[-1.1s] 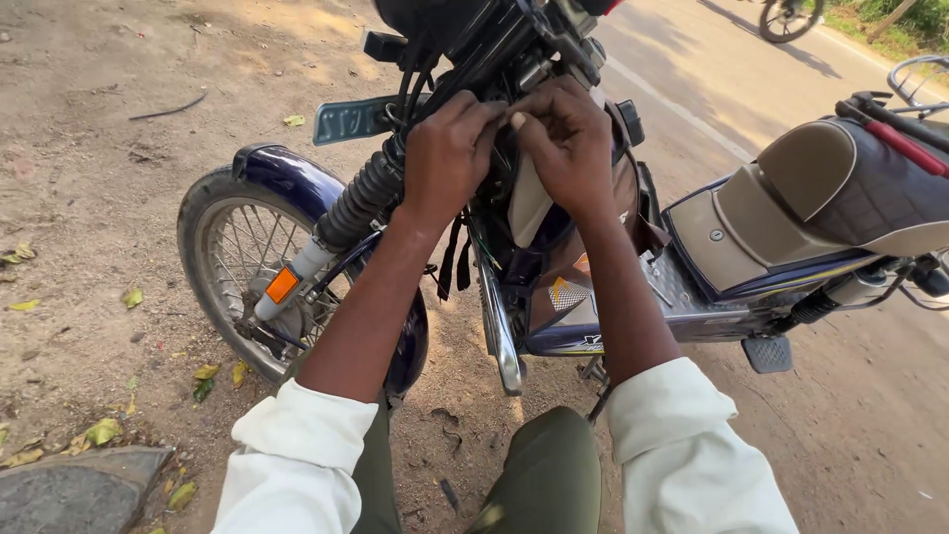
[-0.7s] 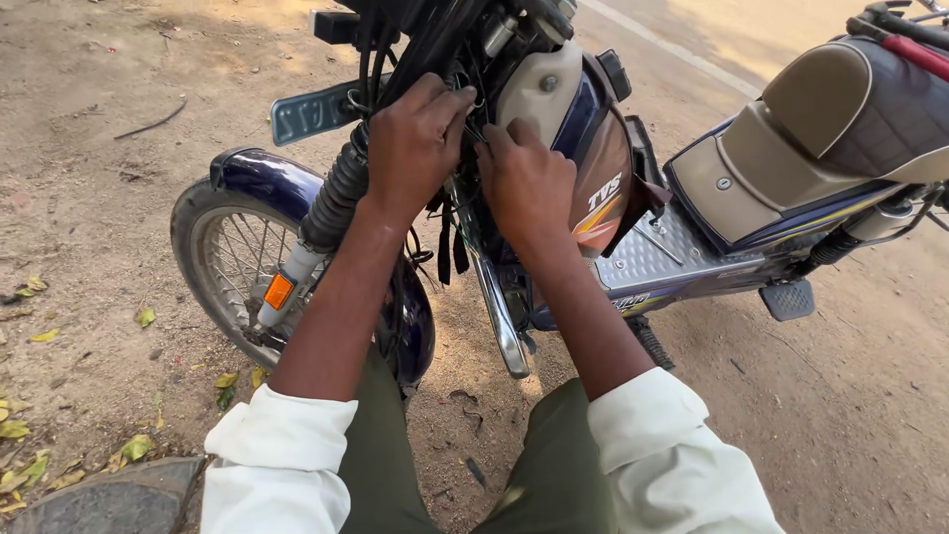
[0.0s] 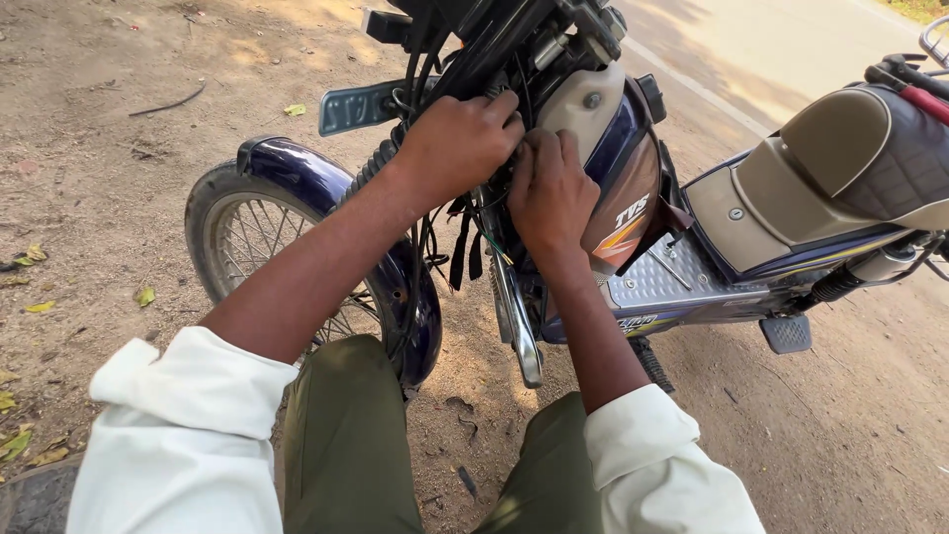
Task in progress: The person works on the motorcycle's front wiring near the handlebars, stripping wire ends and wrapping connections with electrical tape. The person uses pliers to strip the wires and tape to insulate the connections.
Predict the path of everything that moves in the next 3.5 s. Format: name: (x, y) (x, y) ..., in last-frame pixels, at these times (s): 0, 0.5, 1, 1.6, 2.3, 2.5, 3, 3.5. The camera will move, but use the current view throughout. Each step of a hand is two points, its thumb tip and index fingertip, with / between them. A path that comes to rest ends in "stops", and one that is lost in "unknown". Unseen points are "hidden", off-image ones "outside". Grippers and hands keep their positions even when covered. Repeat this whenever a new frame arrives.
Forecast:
bundle of thin green and black wires: (517, 133) (517, 143) (513, 133) (513, 132) (516, 136) (507, 132) (507, 128) (495, 118)
left hand: (500, 139)/(502, 132) (498, 145)/(502, 138) (494, 139)/(495, 136) (493, 128)/(513, 107) (487, 142)/(503, 121) (492, 139)/(505, 117) (511, 160)/(514, 97) (506, 150)/(505, 128)
right hand: (524, 147)/(529, 140) (523, 158)/(526, 145) (514, 142)/(521, 139) (509, 155)/(520, 141) (520, 154)/(523, 148) (512, 151)/(519, 145) (465, 279)/(506, 241) (464, 286)/(485, 261)

